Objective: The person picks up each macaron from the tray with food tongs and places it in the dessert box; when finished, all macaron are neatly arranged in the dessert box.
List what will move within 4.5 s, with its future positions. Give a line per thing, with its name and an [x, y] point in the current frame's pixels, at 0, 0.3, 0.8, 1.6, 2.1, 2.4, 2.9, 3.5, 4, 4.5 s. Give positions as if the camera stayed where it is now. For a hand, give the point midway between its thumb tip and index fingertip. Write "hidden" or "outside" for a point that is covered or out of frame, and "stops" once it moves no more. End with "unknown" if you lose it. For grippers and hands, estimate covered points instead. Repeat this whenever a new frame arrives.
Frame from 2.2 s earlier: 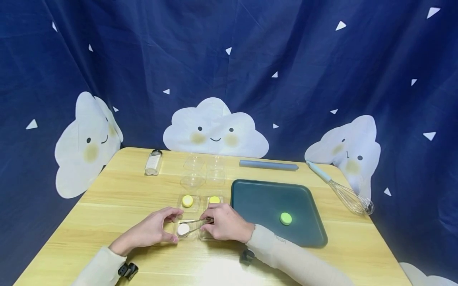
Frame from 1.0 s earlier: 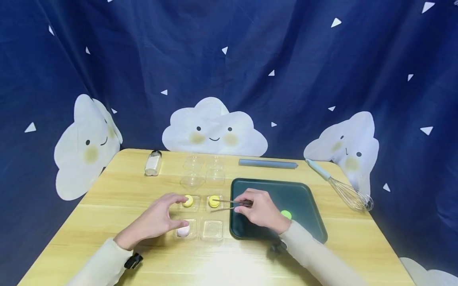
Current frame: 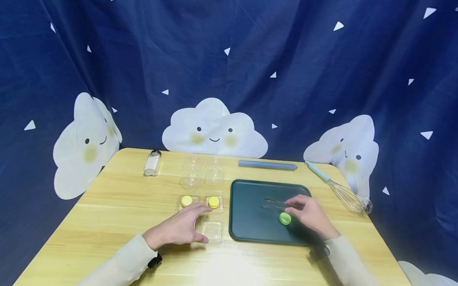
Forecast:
metal food tongs: [281, 205] [289, 210] [298, 216] [301, 220] [300, 220] [300, 220] [298, 216] [294, 199] [276, 197] [253, 205]
green macaron: [285, 218] [285, 218] [285, 218] [285, 217] [285, 217] [284, 216] [282, 212] [278, 192] [260, 192] [237, 203]
right hand: [284, 209] [293, 215] [300, 219] [305, 223] [304, 223] [303, 222] [302, 218] [299, 202] [281, 201] [258, 207]

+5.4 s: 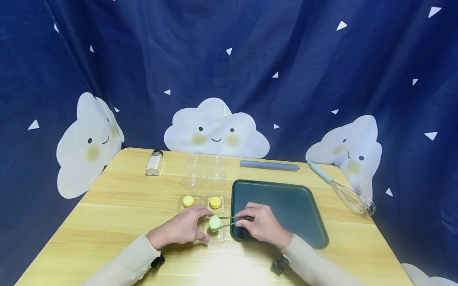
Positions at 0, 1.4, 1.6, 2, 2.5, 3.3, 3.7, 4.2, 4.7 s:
metal food tongs: [231, 221] [227, 225] [227, 225] [228, 224] [237, 215] [270, 183] [289, 176] [316, 180] [326, 186]
right hand: [234, 222] [229, 226] [229, 226] [231, 226] [242, 218] [274, 190] [295, 184] [320, 184] [330, 189]

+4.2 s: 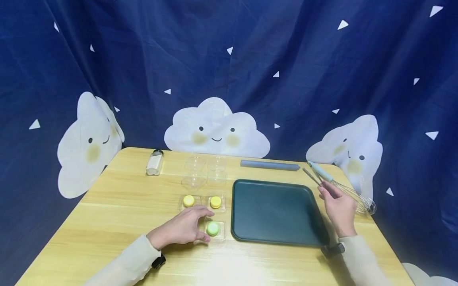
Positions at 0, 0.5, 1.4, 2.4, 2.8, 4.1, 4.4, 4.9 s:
metal food tongs: [317, 180] [326, 185] [331, 194] [328, 198] [325, 201] stops
right hand: [321, 184] [331, 189] [337, 197] [334, 200] [333, 199] [330, 186] [328, 179] [321, 165]

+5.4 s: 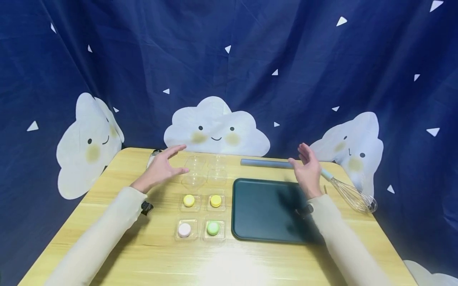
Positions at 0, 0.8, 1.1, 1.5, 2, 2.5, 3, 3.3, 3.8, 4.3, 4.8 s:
clear plastic dessert box lid: [195, 164] [195, 164] [195, 164] [195, 164] [195, 164] [198, 163] [199, 163] [199, 162] [200, 159] [202, 151] [210, 142]
left hand: [185, 158] [187, 147] [188, 150] [188, 154] [190, 155] [191, 156] [191, 158] [192, 159] [193, 157] [197, 149] [192, 137]
right hand: [296, 151] [230, 146] [212, 151] [206, 153] [204, 156] [203, 158] [202, 159] [202, 160] [202, 157] [205, 149] [212, 139]

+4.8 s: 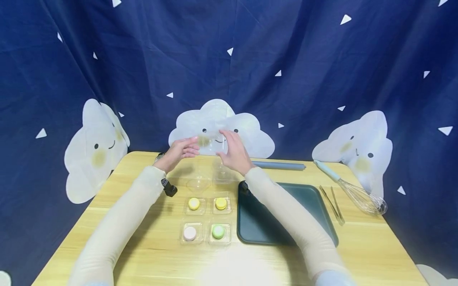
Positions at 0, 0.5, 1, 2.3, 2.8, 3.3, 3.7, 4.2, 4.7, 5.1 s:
clear plastic dessert box lid: [213, 145] [206, 158] [205, 163] [200, 175] [196, 189] [195, 198] stops
left hand: [196, 140] [202, 156] [202, 163] [196, 174] [192, 189] [192, 199] [192, 201] stops
right hand: [216, 142] [212, 160] [212, 162] [201, 175] [197, 190] [196, 200] [196, 201] stops

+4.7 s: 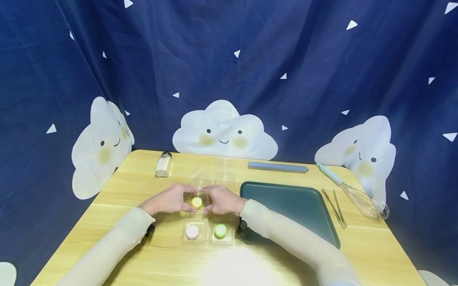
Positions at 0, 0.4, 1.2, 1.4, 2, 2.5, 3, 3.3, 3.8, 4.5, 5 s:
clear plastic dessert box lid: [225, 167] [225, 167] [225, 167] [225, 167] [225, 167] [225, 167] [225, 167] [225, 167] [225, 165] [226, 164] [228, 155]
left hand: [195, 202] [195, 203] [195, 203] [194, 202] [193, 168] [201, 147] [210, 150] [214, 158] [215, 160] [219, 160] [222, 154]
right hand: [199, 203] [198, 204] [198, 203] [199, 202] [203, 175] [227, 148] [236, 155] [236, 161] [233, 163] [232, 161] [232, 154]

